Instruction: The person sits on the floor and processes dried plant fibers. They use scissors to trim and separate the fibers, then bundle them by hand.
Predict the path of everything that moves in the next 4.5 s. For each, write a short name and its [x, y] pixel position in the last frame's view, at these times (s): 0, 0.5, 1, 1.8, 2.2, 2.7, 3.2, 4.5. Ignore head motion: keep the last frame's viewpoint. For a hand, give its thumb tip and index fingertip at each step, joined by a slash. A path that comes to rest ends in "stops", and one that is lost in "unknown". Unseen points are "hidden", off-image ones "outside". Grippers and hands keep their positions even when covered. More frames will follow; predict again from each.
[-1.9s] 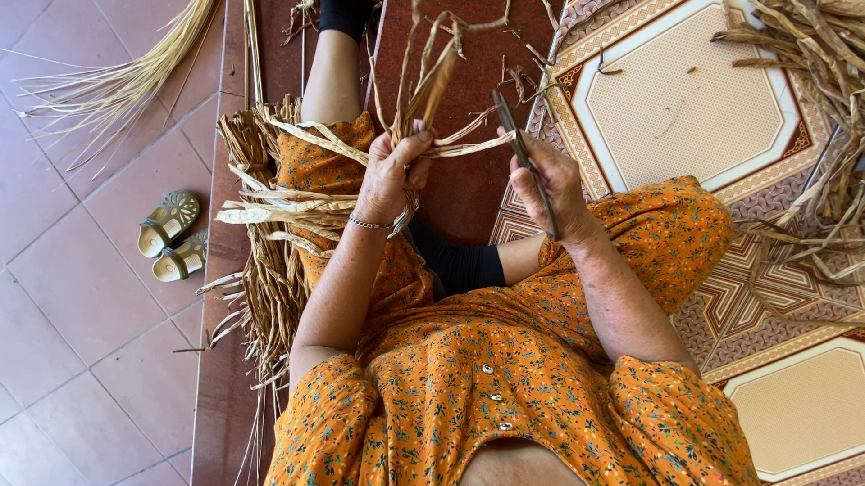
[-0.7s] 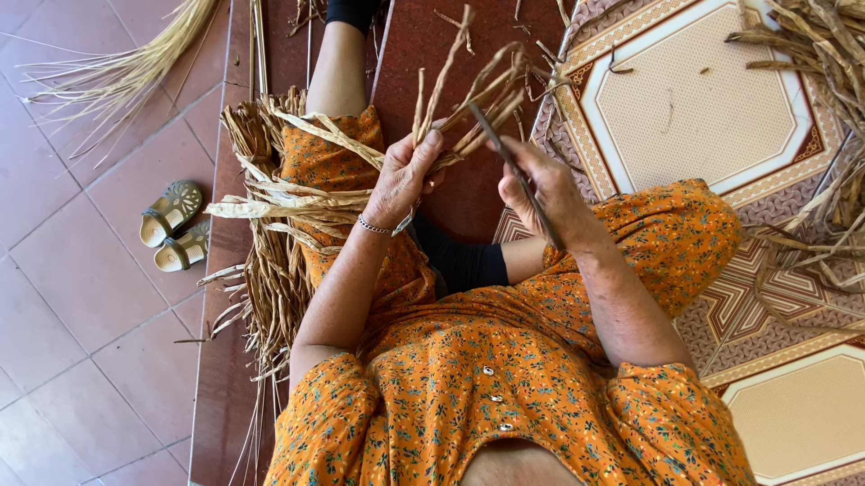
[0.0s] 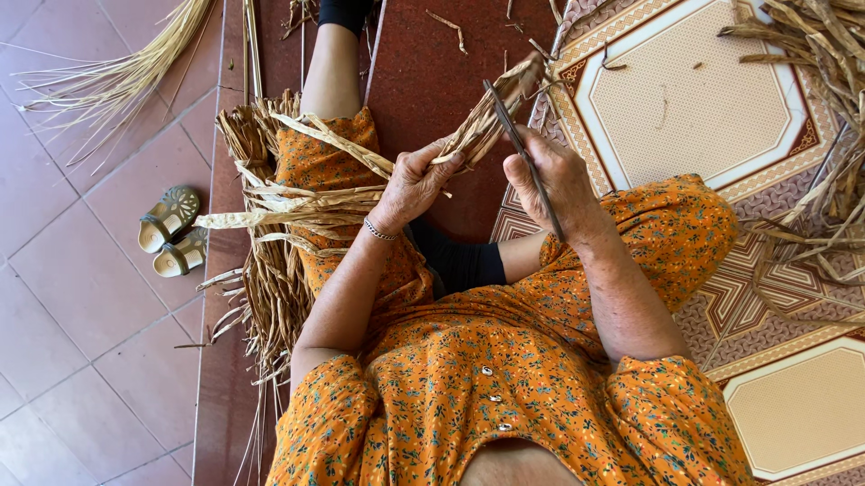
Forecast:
dark metal scissors: [523, 155] [516, 179] [536, 145] [546, 146] [557, 134] [559, 137] [492, 175] [482, 171]
bundle of pale dried fibers: [416, 175] [403, 168] [404, 166] [409, 165] [409, 169] [397, 174] stops
left hand: [458, 160]/[464, 138] [438, 140]/[449, 134] [434, 146]/[448, 142] [438, 147]/[450, 143] [443, 149]/[454, 145] [404, 122]/[441, 126] [418, 130]/[430, 133] [428, 146]/[443, 142]
right hand: [507, 163]/[510, 133] [504, 187]/[495, 159] [539, 147]/[508, 133] [553, 142]/[519, 126] [560, 128]/[529, 123] [543, 139]/[536, 121] [465, 184]/[482, 142] [498, 100]/[488, 99]

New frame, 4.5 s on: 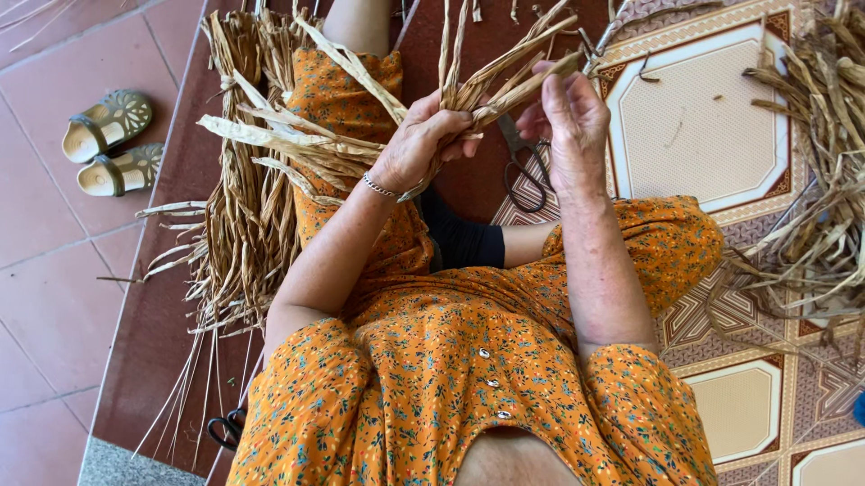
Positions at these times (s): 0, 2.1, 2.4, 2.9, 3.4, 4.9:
bundle of pale dried fibers: [426, 135] [342, 131] [412, 170] [390, 184] [373, 167] [420, 159]
long single dried fiber strand: [534, 84] [573, 118] [573, 118] [573, 118] [573, 118] [588, 128]
left hand: [466, 114]/[482, 115] [409, 77]/[410, 75] [464, 164]/[469, 153] [477, 203]/[480, 184] [491, 226]/[508, 202] [376, 90]/[403, 76]
right hand: [553, 85]/[538, 81] [779, 110]/[794, 115] [530, 113]/[530, 101] [397, 163]/[397, 117] [393, 187]/[380, 145] [489, 122]/[490, 116]

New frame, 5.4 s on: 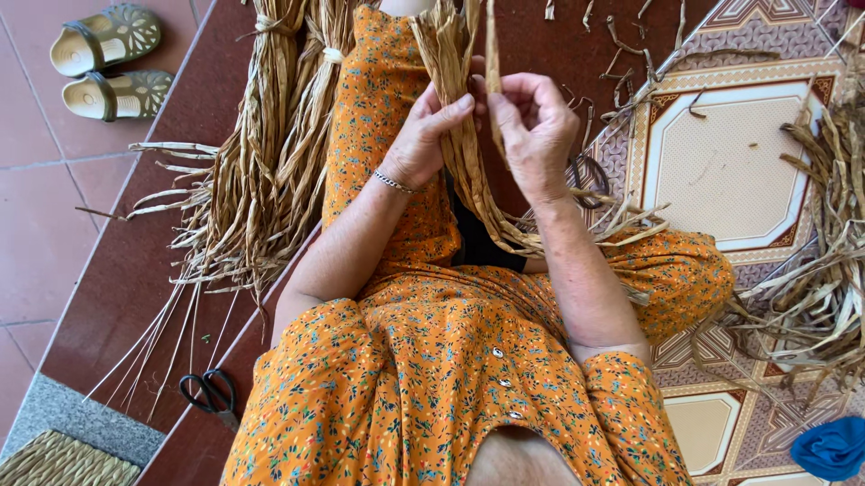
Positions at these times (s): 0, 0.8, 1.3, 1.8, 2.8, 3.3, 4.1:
dark metal scissors: [585, 173] [585, 173] [585, 173] [585, 173] [645, 162] outside [845, 181]
bundle of pale dried fibers: [464, 155] [460, 119] [582, 117] [495, 137] [522, 123] [572, 124] outside
left hand: [462, 95]/[475, 66] outside/[419, 34] [570, 124]/[594, 97] [545, 184]/[572, 174] [552, 170]/[588, 150] [604, 176]/[661, 178] outside
right hand: [495, 94]/[500, 88] [636, 204]/[641, 199] [609, 208]/[614, 204] [570, 181]/[574, 175] [636, 198]/[643, 175] [814, 226]/[853, 215] [777, 190]/[823, 176]

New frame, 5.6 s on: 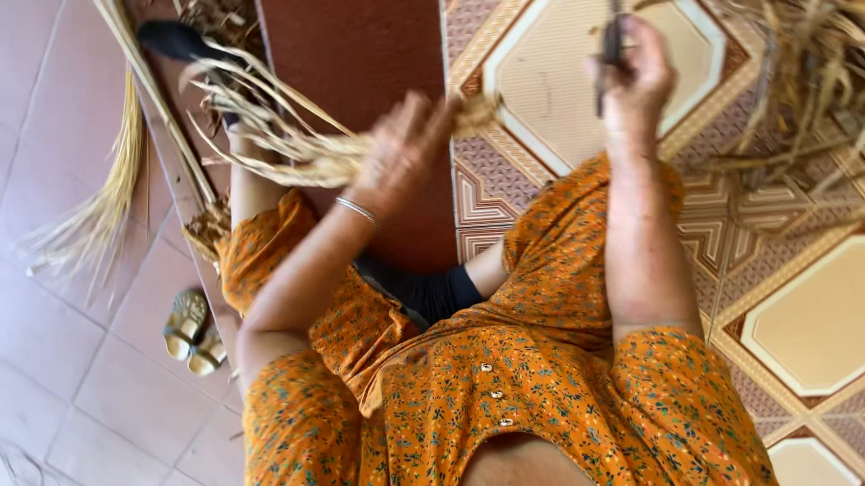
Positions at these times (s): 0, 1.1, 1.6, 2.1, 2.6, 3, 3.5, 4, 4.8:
dark metal scissors: [611, 51] [498, 42] stops
bundle of pale dried fibers: [345, 155] [390, 147] [361, 153] stops
bunch of brown dried fibers: hidden hidden [658, 80] [584, 107] [587, 88] [585, 109] [589, 122] [583, 123] [576, 125]
left hand: [422, 136]/[451, 91] [504, 160]/[506, 116] [614, 87]/[612, 60] [506, 45]/[533, 34] [545, 40]/[567, 33] [526, 44]/[540, 40] [532, 56]/[550, 66] [533, 60]/[549, 71] [525, 65]/[541, 71]

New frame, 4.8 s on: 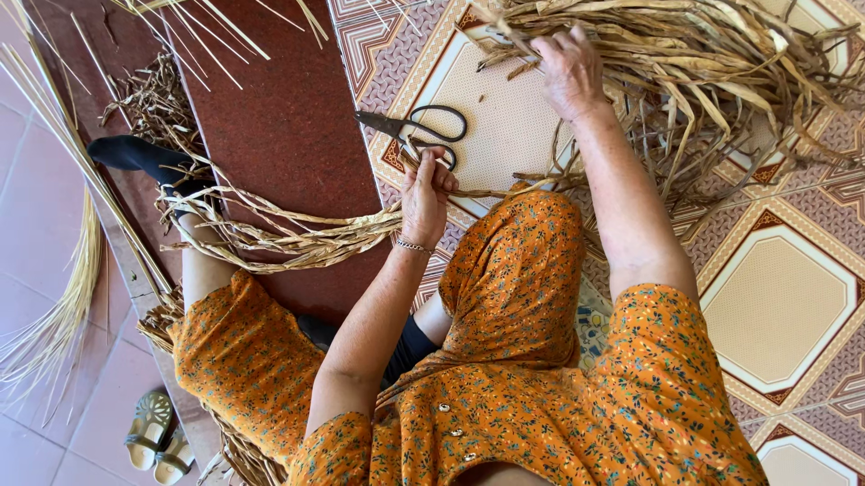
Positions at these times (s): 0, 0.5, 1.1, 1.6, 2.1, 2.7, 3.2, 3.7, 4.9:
bunch of brown dried fibers: [480, 193] [475, 195] [480, 146] [473, 137] [476, 141] [474, 149] [476, 154] [481, 165] [483, 170]
left hand: [426, 152]/[440, 154] [426, 154]/[441, 156] [431, 138]/[437, 149] [436, 140]/[441, 142] [421, 135]/[429, 125] [410, 133]/[428, 124] [440, 135]/[446, 130] [423, 132]/[427, 130] [424, 136]/[427, 140]
right hand: [551, 51]/[541, 42] [537, 51]/[542, 49] [473, 128]/[465, 127] [454, 121]/[456, 113] [464, 123]/[464, 119] [458, 128]/[459, 127] [455, 142]/[457, 125] [478, 138]/[482, 131] [483, 104]/[486, 105]

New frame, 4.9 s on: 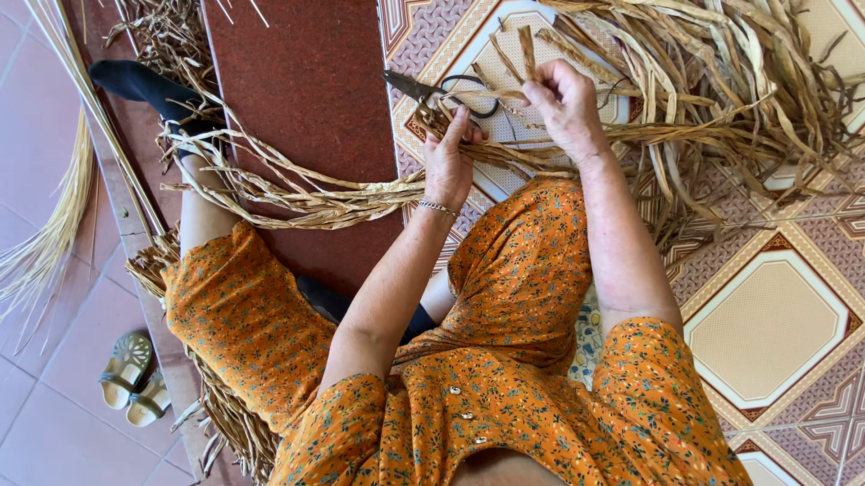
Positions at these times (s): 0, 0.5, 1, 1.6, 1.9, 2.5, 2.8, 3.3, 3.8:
bunch of brown dried fibers: [514, 155] [510, 150] [510, 160] [511, 169] [516, 171] [534, 165] [541, 163] [543, 161] [545, 155]
left hand: [460, 110]/[461, 115] [449, 108]/[456, 97] [474, 124]/[479, 110] [476, 150]/[485, 147] [489, 137]/[493, 137] [498, 142]/[503, 143] [497, 142]/[502, 143] [496, 128]/[504, 127] [498, 106]/[512, 107]
right hand: [525, 86]/[528, 89] [526, 130]/[531, 123] [496, 133]/[502, 127] [510, 124]/[519, 122] [508, 148]/[512, 143] [573, 70]/[573, 76] [567, 45]/[569, 27] [545, 68]/[549, 67] [570, 121]/[572, 112]

